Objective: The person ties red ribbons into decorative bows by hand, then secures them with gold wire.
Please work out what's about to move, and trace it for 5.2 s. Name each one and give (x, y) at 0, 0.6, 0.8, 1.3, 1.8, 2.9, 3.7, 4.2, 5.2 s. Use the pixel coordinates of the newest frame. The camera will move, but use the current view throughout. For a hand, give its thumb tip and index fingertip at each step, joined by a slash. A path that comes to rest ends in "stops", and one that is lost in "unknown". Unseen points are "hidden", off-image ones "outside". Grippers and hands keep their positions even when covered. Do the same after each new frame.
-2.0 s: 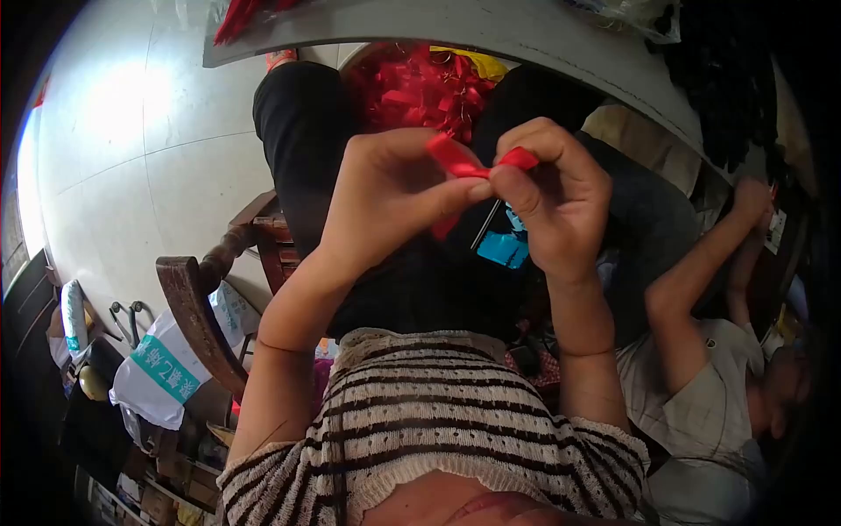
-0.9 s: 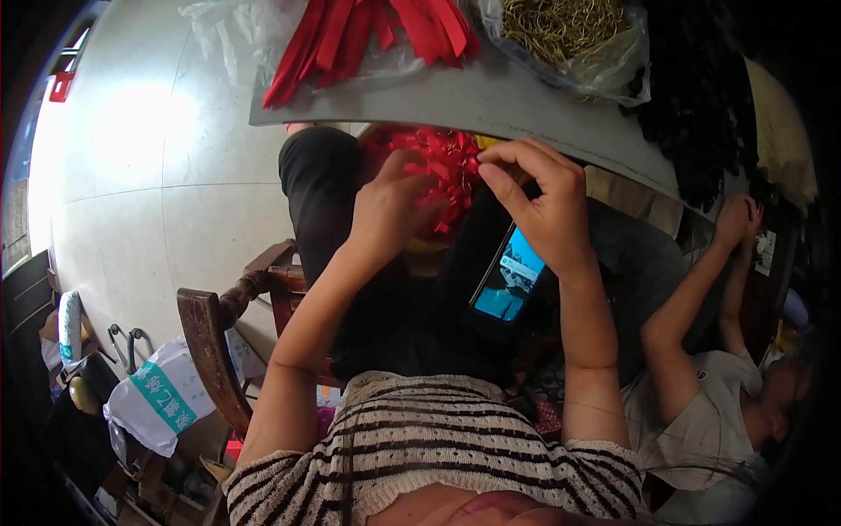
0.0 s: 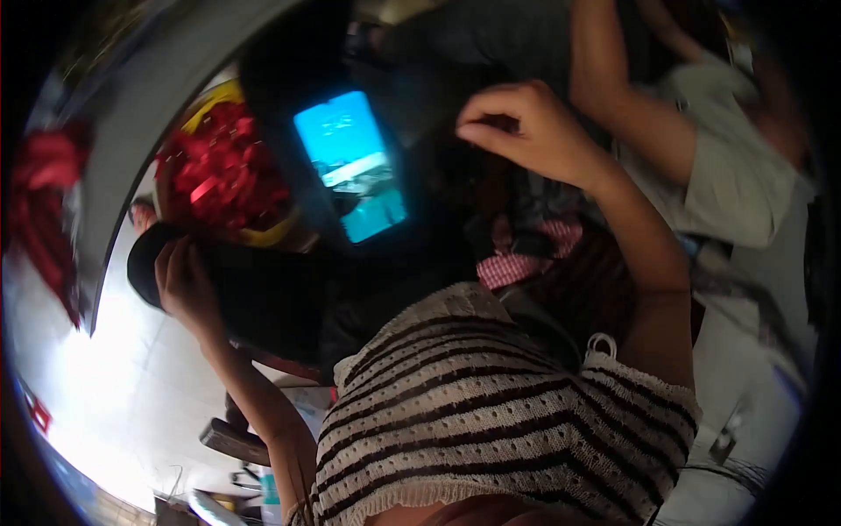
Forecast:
red ribbon: hidden hidden hidden hidden hidden (73, 293) (159, 293) (149, 247) (176, 272)
left hand: (187, 249)/(183, 238) (186, 283)/(207, 321) (224, 286)/(235, 332) (215, 250)/(216, 257) (296, 312)/(308, 337) (150, 299)/(116, 300) (120, 262)/(132, 223) (155, 250)/(171, 204) (158, 283)/(117, 251)
right hand: (463, 140)/(467, 136) (527, 257)/(530, 269) (511, 254)/(510, 269) (522, 247)/(529, 256) (325, 164)/(318, 154) (132, 308)/(113, 280) (166, 321)/(150, 305) (113, 241)/(109, 215) (193, 269)/(163, 265)

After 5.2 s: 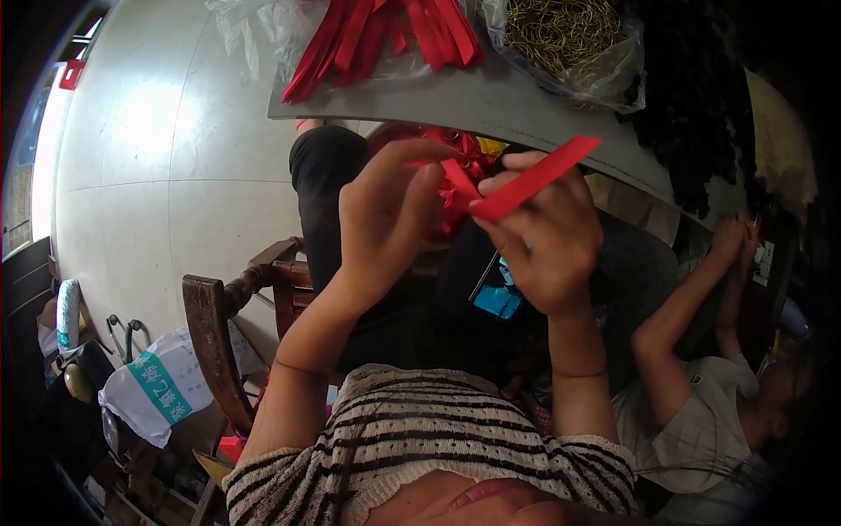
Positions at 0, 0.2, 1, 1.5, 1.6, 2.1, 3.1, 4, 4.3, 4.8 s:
red ribbon: (484, 206) (490, 207) (489, 232) (469, 219) (480, 242) (465, 217) (488, 188) (467, 164) (487, 212) (484, 199)
gold wire hook: hidden hidden hidden hidden hidden hidden hidden (490, 204) (518, 196) (485, 181)
left hand: (459, 193)/(459, 146) (485, 230)/(489, 181) (477, 242)/(477, 222) (446, 183)/(450, 175) (462, 232)/(477, 213) (458, 220)/(461, 200) (472, 192)/(483, 170) (465, 168)/(469, 155) (486, 214)/(490, 202) (480, 199)/(478, 179)
right hand: (489, 218)/(491, 197) (511, 214)/(514, 202) (502, 240)/(499, 216) (491, 238)/(498, 227) (495, 213)/(499, 201) (507, 214)/(507, 199) (611, 12)/(604, 16) (517, 221)/(518, 208) (527, 187)/(525, 180) (515, 219)/(515, 198)

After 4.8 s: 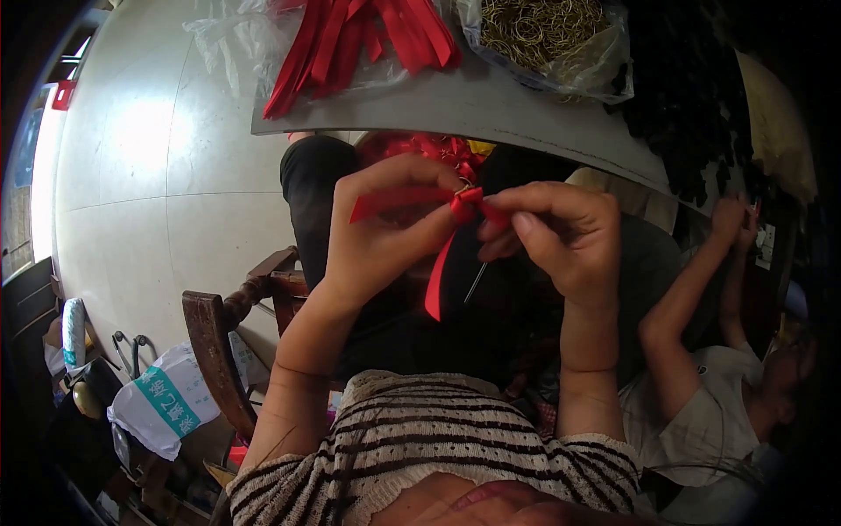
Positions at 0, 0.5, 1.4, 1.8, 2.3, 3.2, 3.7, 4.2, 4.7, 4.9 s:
red ribbon: (465, 205) (480, 222) (502, 251) (486, 204) (491, 209) (486, 221) (494, 225) (473, 201) hidden hidden
gold wire hook: (465, 187) (490, 210) (500, 213) (488, 195) (490, 199) (492, 208) (493, 214) hidden hidden hidden
left hand: (462, 205)/(459, 185) (484, 231)/(482, 207) (479, 250)/(493, 232) (477, 210)/(469, 201) (468, 221)/(461, 206) (464, 220)/(444, 237) (475, 230)/(452, 235) (475, 207)/(469, 200) (452, 222)/(444, 202) (450, 210)/(441, 195)
right hand: (497, 224)/(497, 202) (481, 235)/(494, 228) (527, 191)/(488, 169) (487, 209)/(506, 194) (502, 197)/(502, 192) (499, 216)/(504, 213) (506, 219)/(510, 221) (481, 221)/(487, 207) (484, 126)/(489, 122) (393, 65)/(402, 58)

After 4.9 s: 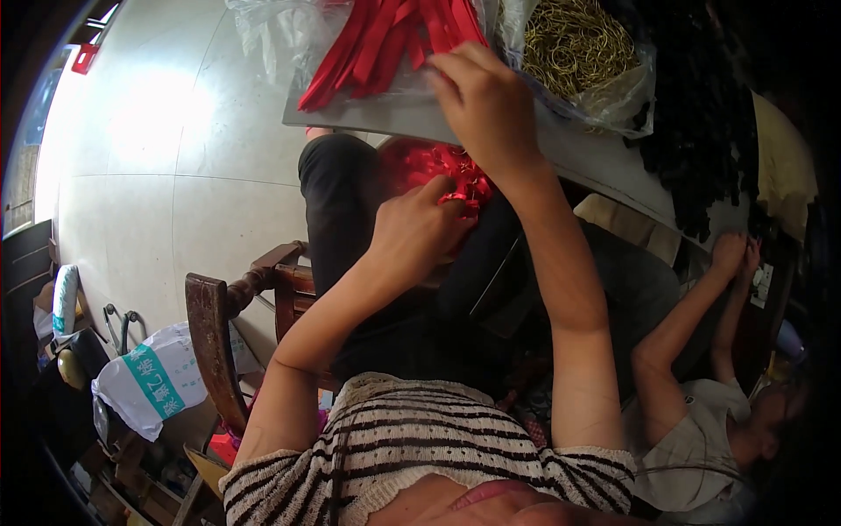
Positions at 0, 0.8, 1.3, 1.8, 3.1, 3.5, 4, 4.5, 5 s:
red ribbon: hidden (433, 133) (417, 134) (414, 267) (479, 217) (479, 228) (477, 237) (472, 210) (462, 234)
left hand: (466, 223)/(459, 208) (456, 231)/(464, 218) (400, 171)/(412, 168) (417, 225)/(411, 259) (455, 224)/(464, 212) (463, 224)/(470, 219) (466, 231)/(479, 243) (452, 236)/(462, 194) (438, 223)/(448, 188)
right hand: (430, 76)/(439, 71) (438, 258)/(429, 181) (417, 164)/(437, 154) (481, 251)/(455, 228) (464, 234)/(478, 219) (449, 241)/(469, 195) (503, 215)/(509, 205) (475, 230)/(494, 198) (474, 247)/(476, 232)

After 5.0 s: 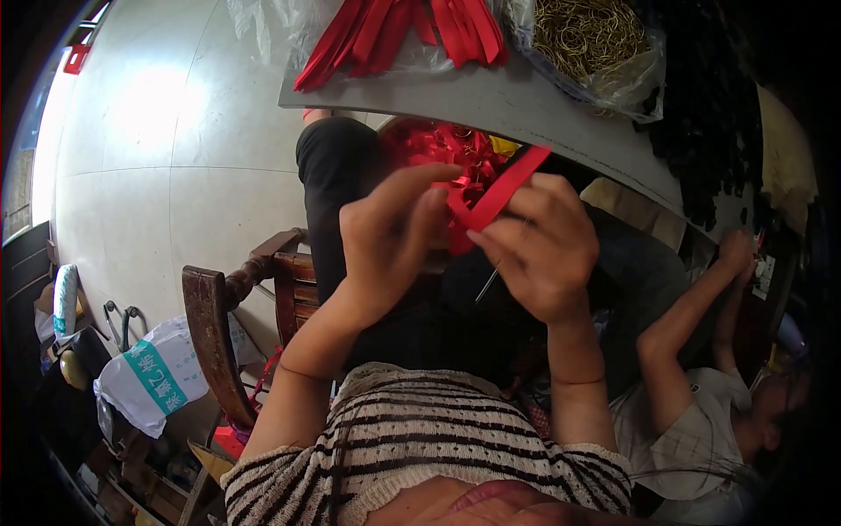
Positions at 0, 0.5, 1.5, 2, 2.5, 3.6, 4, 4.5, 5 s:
red ribbon: (476, 218) (473, 236) (484, 245) (474, 229) (456, 225) (496, 184) (478, 174) (483, 199) (490, 227)
gold wire hook: hidden hidden hidden hidden hidden (522, 149) (512, 200) (502, 172) (493, 198)
left hand: (449, 206)/(460, 170) (473, 242)/(474, 226) (466, 221)/(466, 222) (474, 237)/(480, 213) (454, 227)/(457, 215) (501, 190)/(504, 169) (474, 171)/(477, 152) (486, 207)/(490, 197) (480, 226)/(479, 206)
right hand: (488, 233)/(491, 216) (484, 249)/(489, 233) (492, 264)/(503, 255) (510, 233)/(507, 214) (581, 40)/(584, 40) (532, 165)/(536, 156) (534, 223)/(532, 213) (521, 196)/(516, 175) (521, 255)/(514, 229)

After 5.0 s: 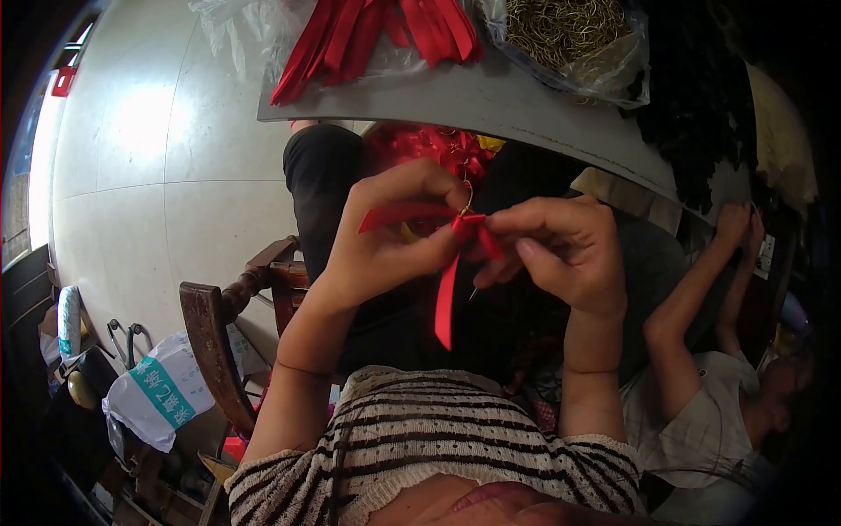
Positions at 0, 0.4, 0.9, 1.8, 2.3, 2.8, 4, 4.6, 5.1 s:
red ribbon: (467, 226) (475, 258) (475, 218) (488, 206) (486, 227) (486, 212) (458, 211) (475, 214) (484, 219)
gold wire hook: (468, 197) (479, 243) (472, 184) (494, 193) (477, 211) (488, 199) hidden hidden (484, 210)
left hand: (457, 226)/(454, 206) (466, 263)/(470, 238) (461, 224)/(449, 208) (474, 218)/(476, 201) (465, 215)/(452, 231) (465, 227)/(456, 211) (464, 222)/(462, 204) (466, 203)/(447, 231) (465, 211)/(446, 240)
right hand: (500, 251)/(491, 226) (483, 248)/(500, 246) (483, 215)/(497, 212) (500, 207)/(502, 197) (495, 217)/(506, 213) (495, 204)/(506, 201) (474, 222)/(485, 218) (481, 209)/(495, 200) (489, 207)/(496, 208)

